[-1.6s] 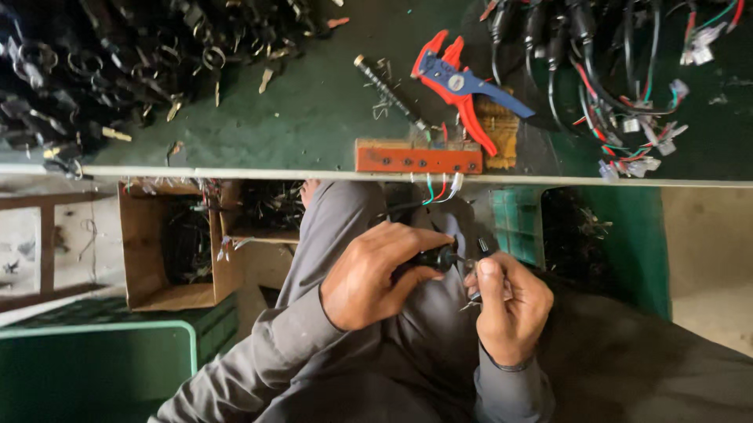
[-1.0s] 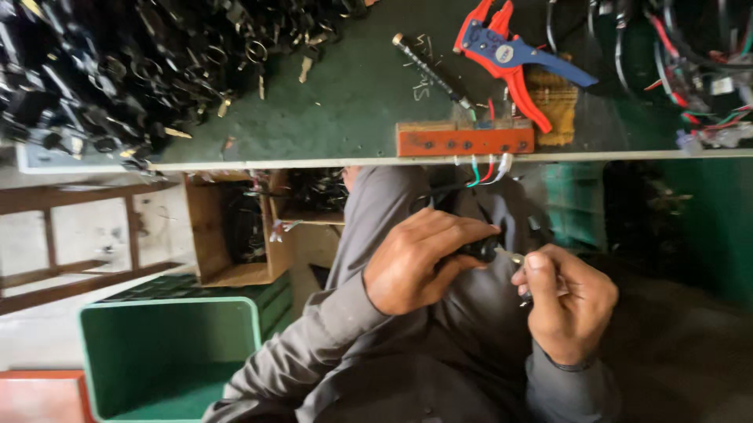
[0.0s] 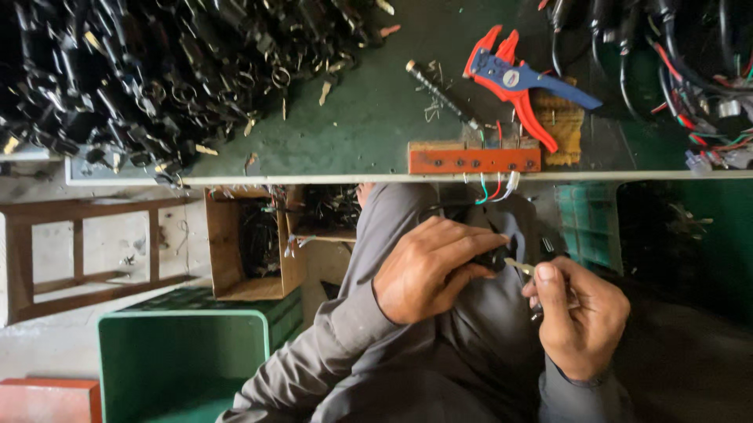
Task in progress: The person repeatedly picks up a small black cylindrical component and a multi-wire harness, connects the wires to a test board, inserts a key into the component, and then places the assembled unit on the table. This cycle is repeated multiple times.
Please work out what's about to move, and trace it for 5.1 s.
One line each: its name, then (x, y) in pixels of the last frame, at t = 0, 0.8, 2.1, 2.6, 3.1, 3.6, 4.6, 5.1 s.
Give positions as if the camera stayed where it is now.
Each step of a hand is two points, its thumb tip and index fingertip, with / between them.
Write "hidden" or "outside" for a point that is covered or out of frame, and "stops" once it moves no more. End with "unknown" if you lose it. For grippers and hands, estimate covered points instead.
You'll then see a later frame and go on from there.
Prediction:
black ignition switch with wire harness: (489, 257) (502, 265) (487, 285) (483, 293) (491, 307) (493, 312) (496, 306) (486, 305)
black-headed keys on a ring: (535, 274) (536, 280) (521, 293) (513, 296) (522, 299) (528, 308) (527, 314) (523, 297)
left hand: (490, 277)/(506, 235) (494, 283)/(510, 239) (480, 297)/(512, 257) (475, 299)/(513, 263) (496, 315)/(514, 277) (495, 318)/(512, 282) (496, 324)/(512, 287) (490, 310)/(509, 272)
right hand: (548, 264)/(533, 283) (550, 267)/(536, 286) (529, 275)/(515, 318) (527, 277)/(522, 326) (538, 283)/(517, 326) (531, 217)/(524, 212) (505, 188)/(507, 187) (558, 253)/(519, 248)

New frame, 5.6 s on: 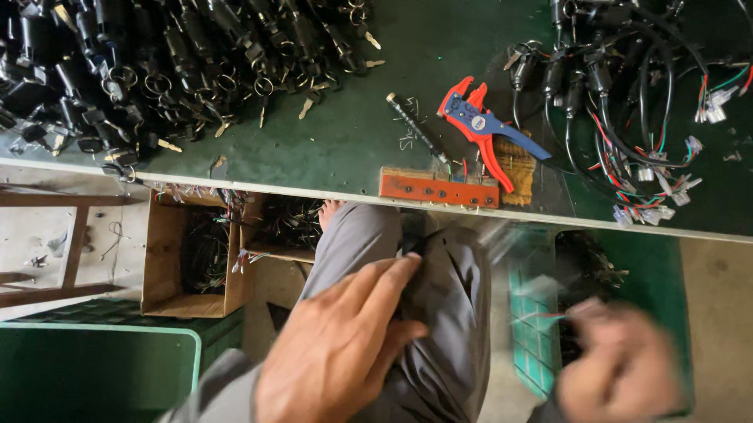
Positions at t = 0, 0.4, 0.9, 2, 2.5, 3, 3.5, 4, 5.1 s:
black ignition switch with wire harness: (506, 241) (539, 84) stops
black ignition switch with wire harness: hidden hidden (409, 340) (398, 272) (394, 274) (393, 272) (395, 262) (400, 237) (411, 236)
black-headed keys on a ring: hidden hidden hidden (405, 259) (403, 262) (404, 262) (402, 250) (404, 227) (419, 224)
left hand: (419, 320)/(415, 258) (331, 36)/(304, 13) (398, 361)/(431, 338) (425, 271)/(441, 268) (431, 290)/(438, 282) (430, 276)/(426, 275) (429, 264)/(430, 261) (429, 231)/(431, 227) (437, 227)/(440, 234)
right hand: (594, 320)/(592, 306) (533, 229)/(530, 224) (578, 294)/(547, 269) (458, 290)/(456, 281) (449, 299)/(446, 291) (440, 291)/(439, 287) (434, 267)/(434, 270) (448, 227)/(454, 238) (461, 228)/(463, 226)

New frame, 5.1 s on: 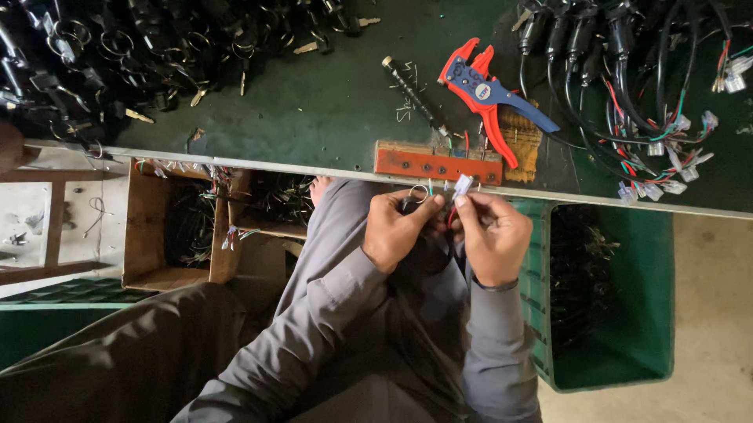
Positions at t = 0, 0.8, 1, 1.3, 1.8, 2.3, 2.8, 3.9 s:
black ignition switch with wire harness: (408, 208) (409, 208) (409, 206) (405, 204) (408, 205) (410, 202) (410, 201) (448, 279)
black-headed keys on a ring: (416, 195) (415, 194) (414, 192) (412, 190) (413, 193) (416, 190) (415, 191) (465, 282)
left hand: (436, 198)/(439, 206) (438, 197)/(439, 205) (436, 197)/(438, 202) (434, 196)/(437, 202) (439, 194)/(439, 202) (440, 193)/(441, 202) (442, 192)/(440, 200) (446, 300)/(465, 275)
right hand: (462, 199)/(464, 197) (460, 194)/(462, 193) (460, 190)/(464, 184) (464, 189)/(464, 185) (479, 195)/(477, 197) (487, 196)/(478, 195) (457, 195)/(450, 193) (484, 269)/(472, 275)

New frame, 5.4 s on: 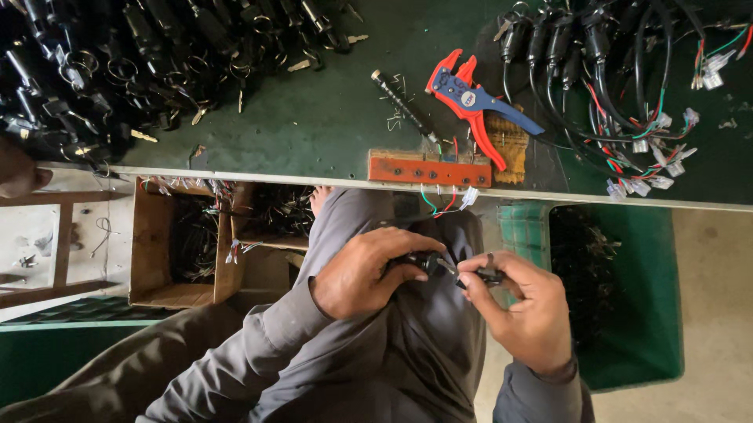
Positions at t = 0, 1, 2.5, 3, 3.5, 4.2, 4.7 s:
black ignition switch with wire harness: (414, 261) (416, 270) (417, 277) (418, 271) (426, 285) (428, 286) (473, 279)
black-headed keys on a ring: (473, 275) (449, 266) (446, 275) (446, 272) (449, 282) (449, 288) hidden
left hand: (421, 280)/(442, 248) (419, 286)/(434, 254) (428, 295)/(439, 261) (428, 293)/(441, 259) (423, 301)/(445, 273) (413, 289)/(442, 264) (403, 315)/(391, 263)
right hand: (468, 279)/(466, 269) (459, 246)/(460, 233) (426, 197)/(429, 198) (430, 210)/(432, 196) (447, 295)/(452, 272) (455, 279)/(444, 288) (542, 318)/(543, 317)

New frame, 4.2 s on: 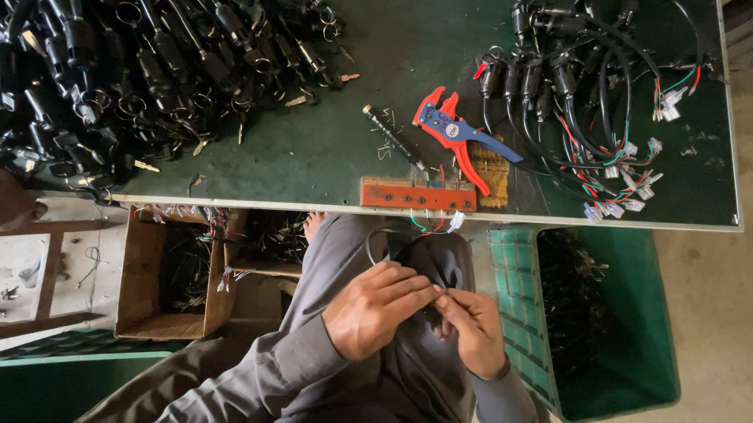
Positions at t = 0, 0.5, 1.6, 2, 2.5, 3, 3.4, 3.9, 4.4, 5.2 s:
black ignition switch with wire harness: (419, 305) (463, 300) (561, 86) stops
black ignition switch with wire harness and keys: hidden hidden (357, 259) (381, 351) (389, 268) (378, 272) (387, 269) stops
left hand: (405, 310)/(432, 284) (396, 331)/(384, 282) (362, 257)/(372, 236) (374, 373)/(385, 344) (415, 286)/(417, 261) (413, 275)/(422, 270) (429, 281)/(431, 263) (416, 272)/(424, 257) (415, 277)/(421, 265) (425, 277)/(426, 271)
right hand: (445, 302)/(435, 310) (527, 335)/(529, 334) (494, 297)/(468, 266) (619, 302)/(579, 334) (437, 276)/(431, 292) (448, 279)/(450, 269) (436, 287)/(437, 277) (452, 279)/(449, 272) (425, 313)/(427, 289) (427, 280)/(428, 277)

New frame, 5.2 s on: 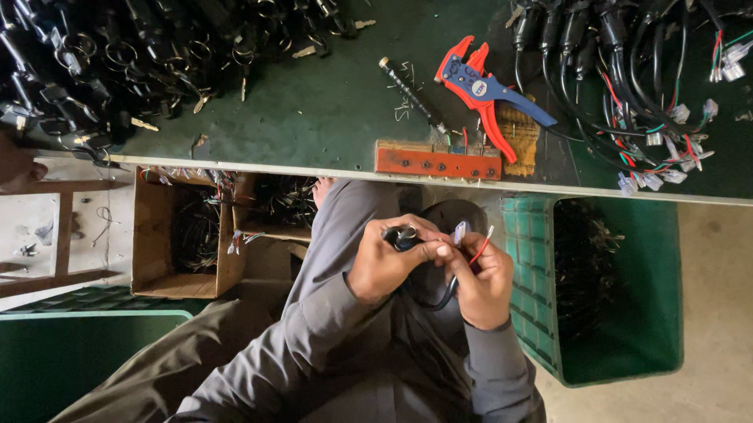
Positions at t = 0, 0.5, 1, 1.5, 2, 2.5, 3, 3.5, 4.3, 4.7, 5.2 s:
black ignition switch with wire harness and keys: (402, 237) (387, 204) (396, 204) (394, 201) (404, 206) (404, 204) (404, 204) (404, 203) (402, 203) (404, 203) (408, 202)
left hand: (443, 246)/(445, 240) (424, 201)/(424, 201) (430, 198)/(431, 199) (425, 193)/(425, 194) (435, 199)/(440, 203) stops
right hand: (445, 248)/(445, 245) (448, 201)/(456, 206) (448, 198)/(456, 200) (446, 196)/(453, 200) (456, 191)/(458, 191) (458, 201)/(461, 205) (459, 192)/(461, 195) (458, 207)/(461, 206) (458, 211)/(458, 210) (461, 199)/(462, 200) (444, 190)/(455, 188)

